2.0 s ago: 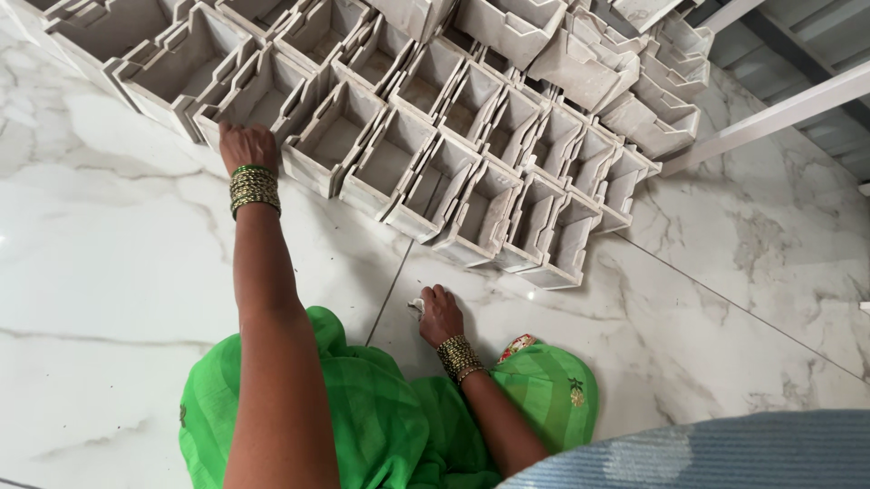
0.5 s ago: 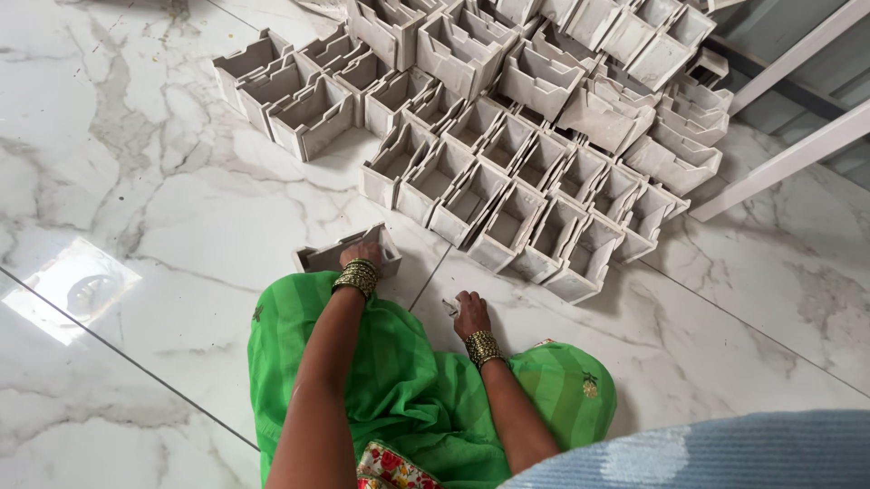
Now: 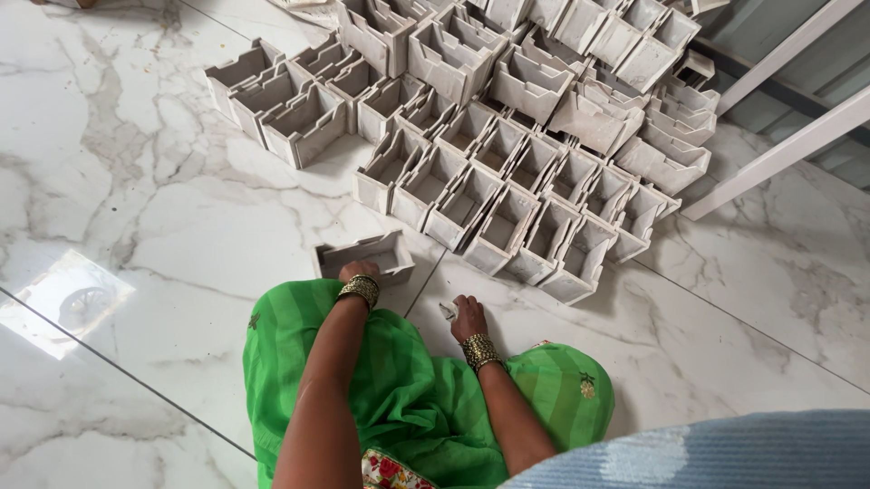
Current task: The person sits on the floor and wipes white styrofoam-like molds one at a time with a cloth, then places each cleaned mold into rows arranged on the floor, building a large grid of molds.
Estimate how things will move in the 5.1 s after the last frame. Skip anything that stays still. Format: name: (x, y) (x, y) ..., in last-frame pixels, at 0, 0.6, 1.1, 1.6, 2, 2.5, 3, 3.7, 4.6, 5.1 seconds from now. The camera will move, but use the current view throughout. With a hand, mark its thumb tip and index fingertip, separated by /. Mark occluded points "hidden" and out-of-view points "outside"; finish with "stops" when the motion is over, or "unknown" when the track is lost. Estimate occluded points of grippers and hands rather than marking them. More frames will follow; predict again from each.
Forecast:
grey-white open bin mold: (364, 261) (423, 240) (432, 247) (433, 257) stops
small white cloth: (447, 311) (454, 311) (455, 310) (482, 293) (465, 258) (433, 276) (436, 269) (428, 282) (429, 235) (491, 277)
left hand: (372, 269)/(371, 269) (441, 265)/(430, 266) (448, 273)/(442, 266) (454, 284)/(446, 268) (458, 283)/(452, 265) (455, 272)/(454, 263) (453, 268)/(453, 265) (458, 273)/(458, 270) (456, 270)/(458, 266) (458, 271)/(457, 259)
right hand: (456, 314)/(453, 297) (457, 313)/(457, 297) (460, 313)/(460, 298) (484, 292)/(491, 279) (464, 264)/(466, 245) (444, 285)/(440, 269) (450, 271)/(444, 260) (444, 289)/(437, 272) (443, 232)/(432, 226) (485, 260)/(497, 255)

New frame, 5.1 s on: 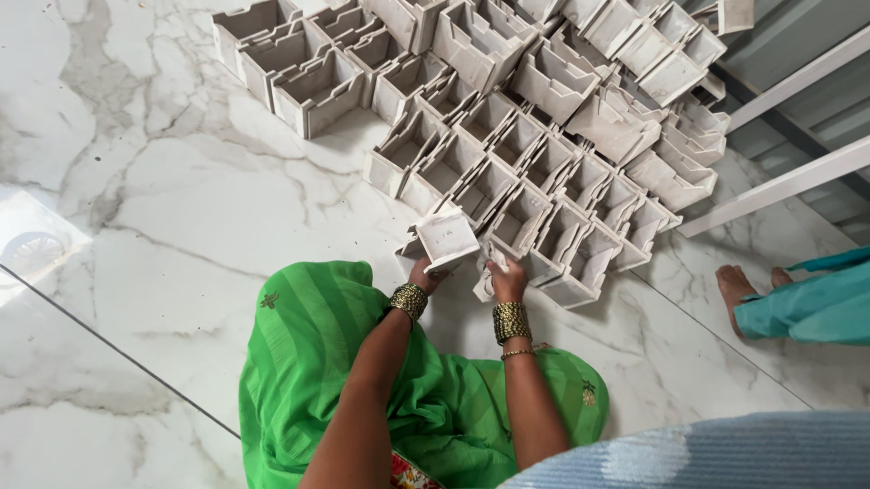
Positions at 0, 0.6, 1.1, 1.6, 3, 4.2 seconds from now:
grey-white open bin mold: (440, 244) (441, 248) (444, 245) (445, 247) (444, 248) (412, 263)
small white cloth: (489, 272) (458, 221) (446, 256) (467, 255) (477, 250) (488, 308)
left hand: (459, 264)/(459, 251) (462, 269)/(460, 261) (463, 267)/(458, 256) (463, 270)/(459, 258) (458, 275)/(453, 258) (420, 276)/(417, 279)
right hand: (486, 254)/(497, 250) (455, 227)/(467, 209) (459, 262)/(446, 242) (479, 263)/(469, 245) (481, 251)/(477, 236) (489, 304)/(491, 296)

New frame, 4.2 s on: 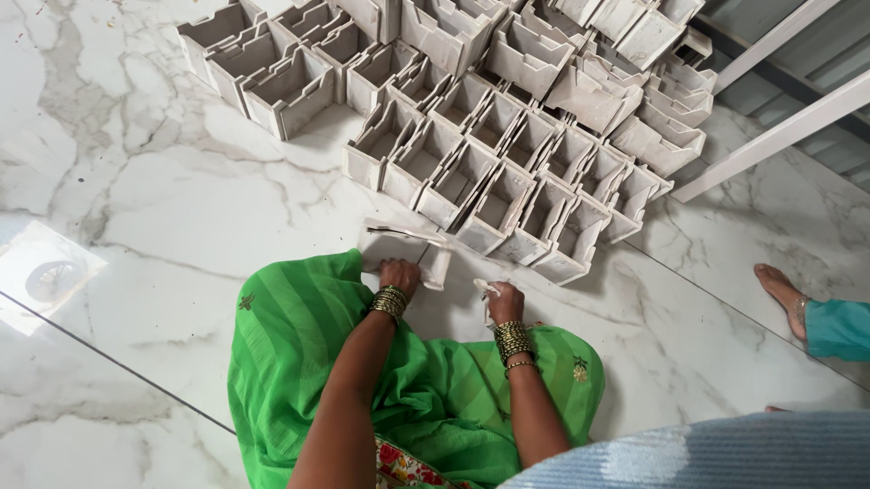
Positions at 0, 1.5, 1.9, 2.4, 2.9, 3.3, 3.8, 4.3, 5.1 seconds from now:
grey-white open bin mold: (405, 254) (305, 223) (292, 195) (315, 144) (323, 140) (341, 136) (337, 129) stops
grey-white open bin mold: (288, 92) (288, 92) (288, 92) (288, 92) (288, 92) (288, 92) (287, 94) (259, 120) (258, 248)
small white cloth: (485, 292) (480, 296) (440, 275) (435, 282) (437, 280) (436, 280) (439, 286) (438, 277) (434, 276)
left hand: (413, 267)/(411, 269) (328, 202)/(328, 212) (318, 178)/(317, 180) (334, 139)/(337, 135) (339, 171)/(262, 144) (329, 178)/(288, 130) (285, 110)/(278, 120) (259, 142)/(256, 158) (257, 267)/(247, 285)
right hand: (486, 288)/(487, 280) (475, 289)/(479, 282) (443, 287)/(444, 270) (442, 296)/(442, 276) (444, 293)/(444, 274) (444, 296)/(444, 275) (445, 300)/(445, 279) (444, 291)/(444, 273) (437, 289)/(438, 273)

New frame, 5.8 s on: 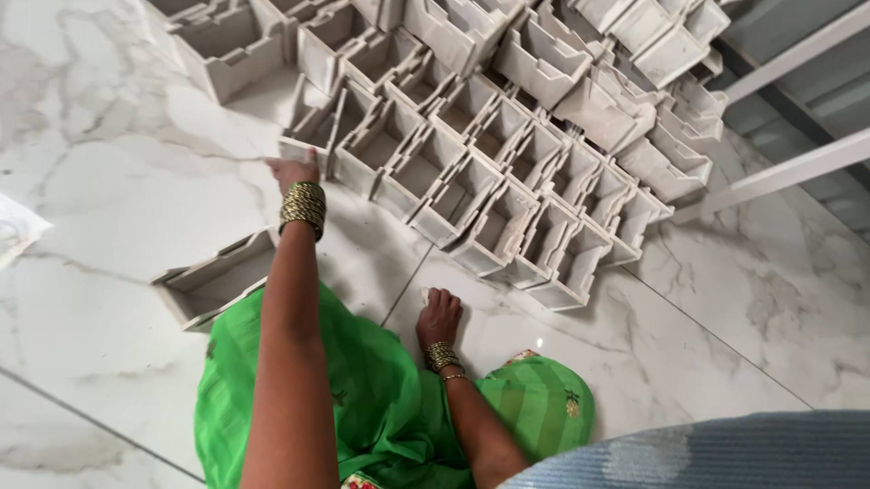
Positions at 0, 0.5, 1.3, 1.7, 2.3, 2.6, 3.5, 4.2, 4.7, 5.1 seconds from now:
grey-white open bin mold: (220, 280) (220, 280) (230, 268) (225, 245) (405, 243) (419, 272) (419, 281) stops
small white cloth: (427, 295) (425, 302) (424, 287) (434, 291) (455, 294) (445, 301) (415, 296) (416, 249) (420, 296) (442, 247)
left hand: (317, 139)/(253, 151) (313, 141)/(267, 120) (252, 298)/(251, 283) (233, 254)/(245, 248) (414, 245)/(399, 231) (423, 277)/(416, 264) (397, 253)/(392, 265) stops
right hand: (427, 306)/(431, 292) (425, 314)/(430, 297) (419, 298)/(429, 282) (427, 305)/(434, 277) (450, 283)/(463, 269) (442, 291)/(450, 278) (407, 306)/(405, 299) (423, 256)/(421, 249) (421, 300)/(417, 291) (440, 257)/(438, 244)

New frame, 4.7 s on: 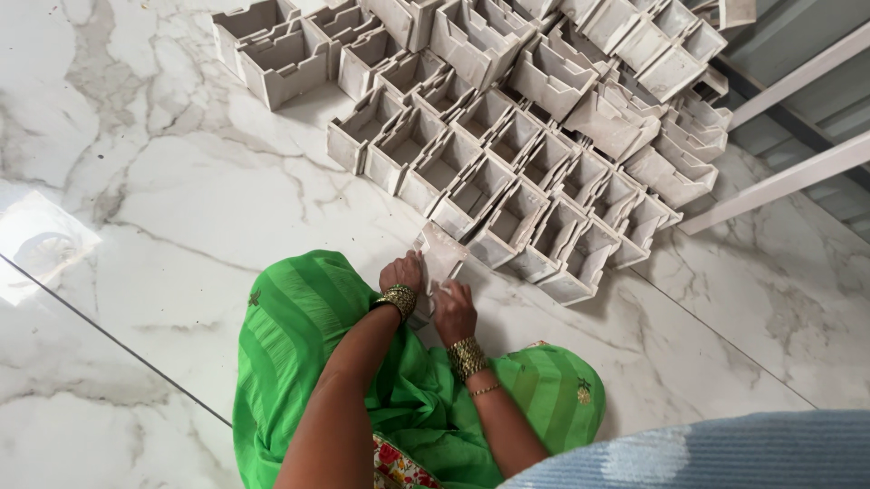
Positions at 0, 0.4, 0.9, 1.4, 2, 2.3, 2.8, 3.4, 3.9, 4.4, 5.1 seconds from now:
grey-white open bin mold: (435, 268) (433, 271) (435, 270) (436, 270) (435, 270) (436, 270) (436, 269) (447, 273) (443, 270) (441, 270) (465, 281)
small white cloth: (436, 289) (459, 247) (458, 274) (459, 282) (453, 284) (467, 274) (459, 275) (480, 307) (448, 294) (451, 309) (478, 330)
left hand: (420, 249)/(414, 260) (422, 249)/(415, 259) (422, 249)/(416, 259) (422, 250)/(415, 259) (421, 247)/(414, 256) (422, 250)/(414, 259) (422, 250)/(415, 259) (429, 247)/(422, 271) (416, 242)/(412, 266) (413, 239)/(410, 267) (444, 256)/(445, 270)
right hand: (437, 293)/(434, 285) (457, 256)/(456, 244) (462, 278)/(458, 269) (457, 290)/(454, 280) (458, 291)/(453, 279) (475, 283)/(467, 271) (456, 278)/(459, 269) (486, 289)/(490, 281) (449, 300)/(445, 285) (459, 320)/(451, 307) (474, 298)/(476, 290)

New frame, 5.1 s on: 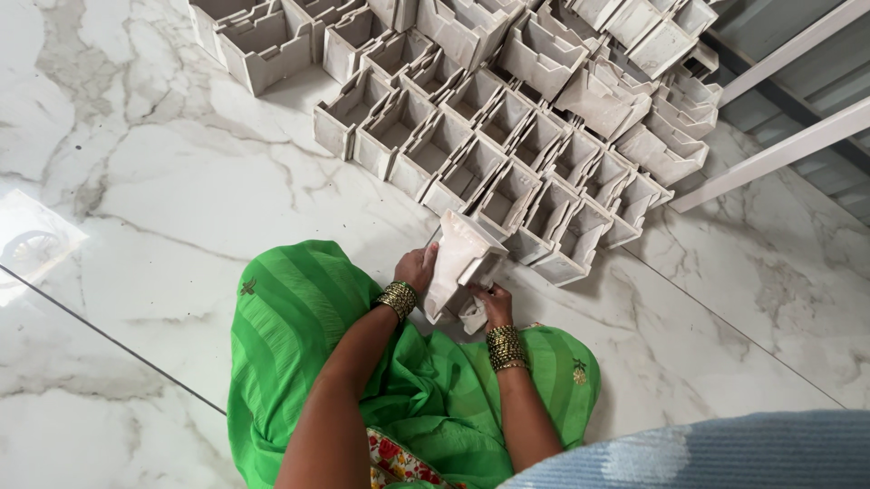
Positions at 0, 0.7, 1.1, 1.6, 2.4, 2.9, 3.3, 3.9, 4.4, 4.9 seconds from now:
grey-white open bin mold: (459, 265) (424, 203) (262, 169) (260, 147) (310, 94) (317, 83) stops
small white cloth: (473, 314) (474, 297) (420, 274) (417, 281) (415, 291) (418, 290) (422, 290) (423, 289) (422, 285) hidden
left hand: (437, 240)/(438, 255) (415, 236)/(396, 199) (275, 172)/(277, 174) (275, 147)/(280, 153) (336, 70)/(332, 101) (287, 60)/(291, 57) (317, 103)/(260, 98) (323, 104)/(266, 97) (354, 115)/(286, 91) (411, 229)/(397, 173)
right hand: (469, 282)/(470, 274) (469, 276)/(473, 267) (416, 281)/(425, 266) (418, 287)/(423, 276) (418, 298)/(422, 286) (419, 293)/(424, 283) (421, 292)/(426, 282) (423, 291)/(428, 281) (422, 289)/(428, 279) (401, 290)/(412, 262)

